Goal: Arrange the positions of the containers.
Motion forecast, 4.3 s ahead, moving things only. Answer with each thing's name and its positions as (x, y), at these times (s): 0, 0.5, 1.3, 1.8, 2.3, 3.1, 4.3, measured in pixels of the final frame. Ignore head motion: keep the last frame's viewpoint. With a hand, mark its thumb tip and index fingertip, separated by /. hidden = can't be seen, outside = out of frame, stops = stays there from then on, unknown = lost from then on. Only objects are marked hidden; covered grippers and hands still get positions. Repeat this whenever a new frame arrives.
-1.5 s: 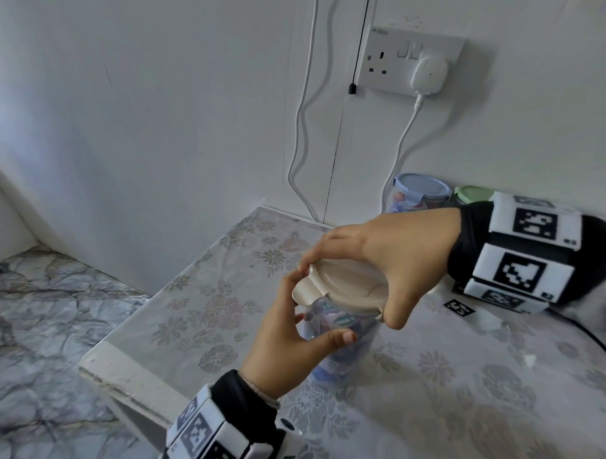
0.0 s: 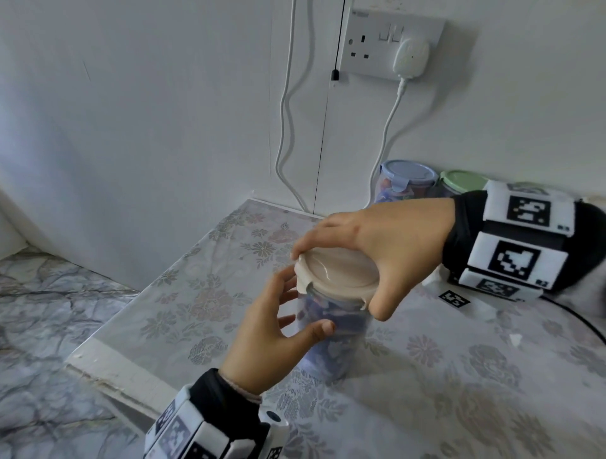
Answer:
clear container of blue packets with beige lid: (333, 312) (349, 312) (347, 305) (365, 307) (362, 312) (455, 308) outside
left hand: (344, 325)/(309, 266) (360, 333)/(321, 270) (352, 346)/(316, 261) (360, 333)/(333, 265) (364, 335)/(334, 263) (451, 342)/(432, 243) outside
right hand: (337, 301)/(284, 251) (345, 285)/(302, 241) (318, 305)/(335, 245) (391, 323)/(317, 242) (364, 276)/(326, 237) (475, 307)/(490, 235) outside

